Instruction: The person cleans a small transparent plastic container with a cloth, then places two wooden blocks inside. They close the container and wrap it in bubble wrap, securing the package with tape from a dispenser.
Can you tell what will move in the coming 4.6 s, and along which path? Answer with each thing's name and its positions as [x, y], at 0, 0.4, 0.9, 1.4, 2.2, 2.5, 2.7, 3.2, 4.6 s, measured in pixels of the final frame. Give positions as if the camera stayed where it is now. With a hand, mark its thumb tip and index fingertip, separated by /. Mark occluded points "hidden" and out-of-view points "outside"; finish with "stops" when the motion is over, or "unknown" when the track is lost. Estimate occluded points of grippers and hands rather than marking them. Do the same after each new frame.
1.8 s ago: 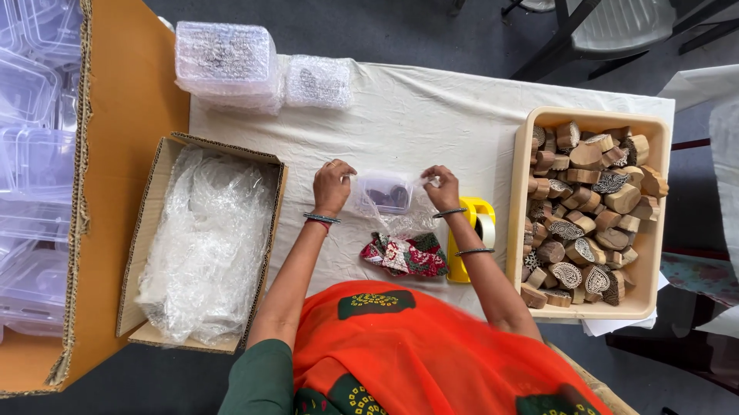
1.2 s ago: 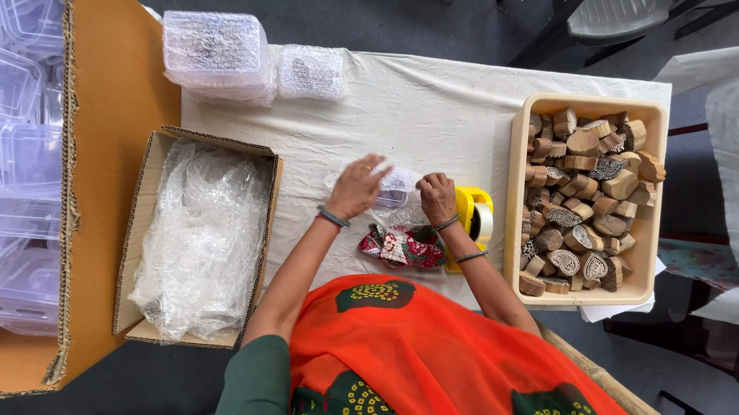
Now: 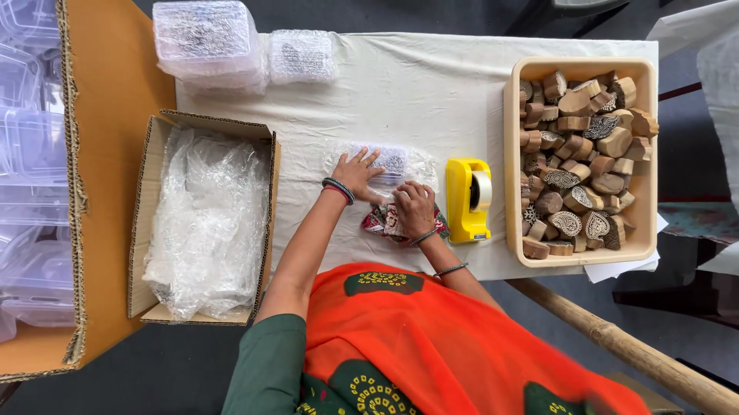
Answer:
left hand: [384, 197]/[383, 169] [373, 176]/[372, 173] [375, 174]/[374, 163] [336, 152]/[340, 146] [370, 196]/[375, 176] [349, 180]/[344, 165] [352, 172]/[324, 143] [356, 170]/[338, 156] [348, 181]/[341, 178]
right hand: [394, 201]/[394, 191] [403, 168]/[405, 165] [387, 206]/[390, 179] [387, 191]/[387, 167] [374, 185]/[372, 165] [362, 183]/[359, 165] [358, 181]/[361, 166] [357, 179]/[363, 165] [357, 182]/[354, 164]

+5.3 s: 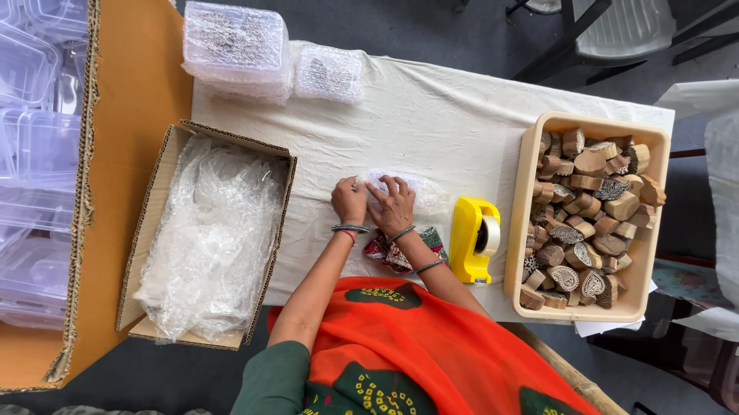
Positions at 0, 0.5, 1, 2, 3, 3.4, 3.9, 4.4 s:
left hand: [361, 182]/[358, 178] [390, 210]/[377, 186] [378, 209]/[375, 180] [388, 195]/[383, 179] [389, 192]/[405, 179] stops
right hand: [369, 203]/[367, 181] [382, 187]/[380, 170] [385, 189]/[380, 178] [410, 207]/[407, 193] [423, 186]/[422, 182] [421, 192]/[426, 182] [424, 204]/[424, 190] [417, 204]/[424, 190]

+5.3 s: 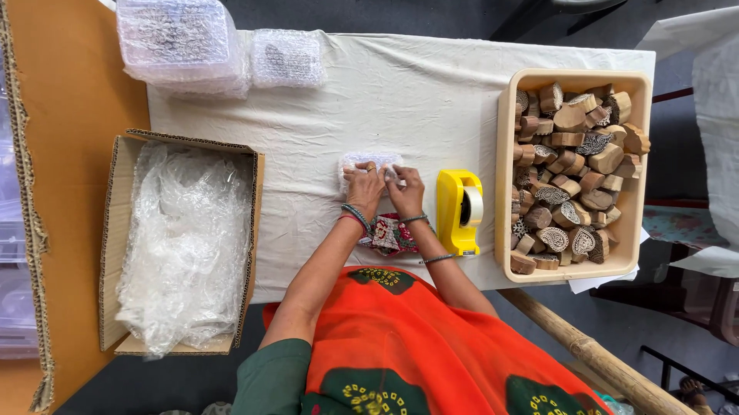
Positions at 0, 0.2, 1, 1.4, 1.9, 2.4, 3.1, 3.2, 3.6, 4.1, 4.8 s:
strip of clear tape: hidden hidden hidden hidden hidden [477, 233] [482, 244] [476, 254] [473, 244] [451, 242] [382, 167]
left hand: [371, 177]/[382, 162] [369, 177]/[384, 158] [381, 190]/[386, 161] [383, 202]/[385, 168] [383, 203]/[387, 170] [389, 199]/[393, 169] [389, 202]/[390, 170] stops
right hand: [391, 177]/[395, 166] [401, 182]/[398, 166] [392, 177]/[396, 158] [389, 176]/[387, 156] [392, 187]/[389, 166] [485, 229]/[486, 227] [491, 250]/[488, 253] [485, 255]/[482, 259] [475, 245]/[474, 248] [454, 237]/[461, 242] [381, 165]/[392, 163]

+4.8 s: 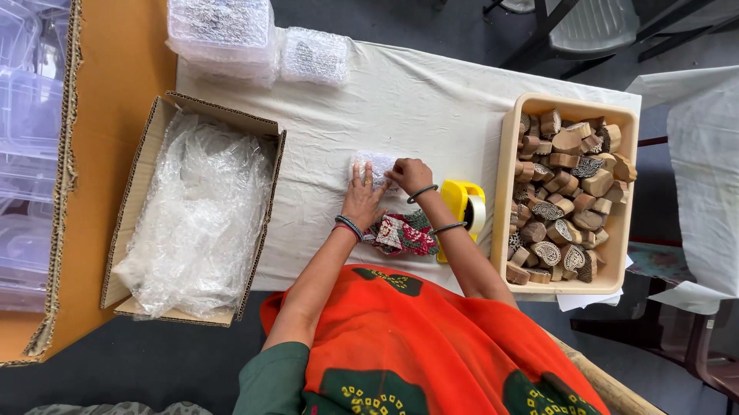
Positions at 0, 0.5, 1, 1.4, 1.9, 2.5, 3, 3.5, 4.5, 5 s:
strip of clear tape: hidden hidden hidden hidden [469, 253] [475, 246] [472, 269] [471, 262] [361, 174] [369, 176]
left hand: [387, 210]/[392, 177] [386, 210]/[392, 179] [387, 204]/[378, 166] [366, 185]/[373, 169] [361, 180]/[357, 150] [367, 183]/[369, 167] [365, 181]/[363, 162] [362, 179]/[346, 174] [359, 183]/[341, 172] [360, 183]/[353, 162]
right hand: [385, 172]/[396, 172] [394, 177]/[419, 168] [494, 230]/[494, 231] [482, 246]/[484, 247] [472, 246]/[474, 249] [476, 249]/[478, 253] [477, 272]/[477, 275] [472, 272]/[475, 274] [363, 174]/[375, 171] [374, 177]/[378, 168]

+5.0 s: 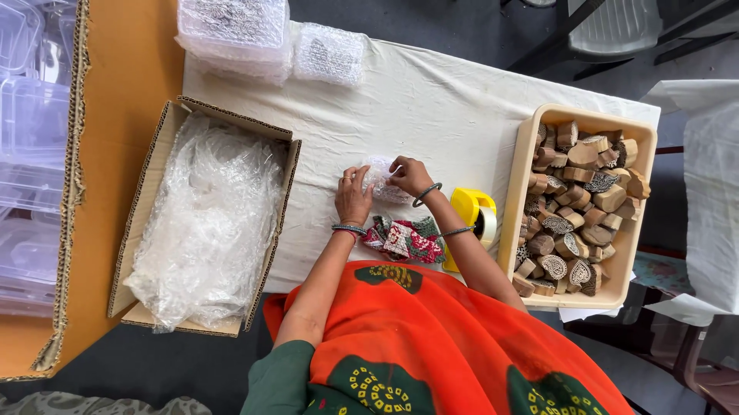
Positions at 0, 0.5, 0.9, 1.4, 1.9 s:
left hand: [373, 186]/[368, 165] [374, 186]/[368, 165] [360, 178]/[352, 164] [340, 173]/[349, 173] [360, 194]/[353, 181]
right hand: [387, 180]/[392, 171] [402, 174]/[399, 162] [421, 177]/[424, 169] [433, 190]/[423, 195] [406, 201]/[412, 195]

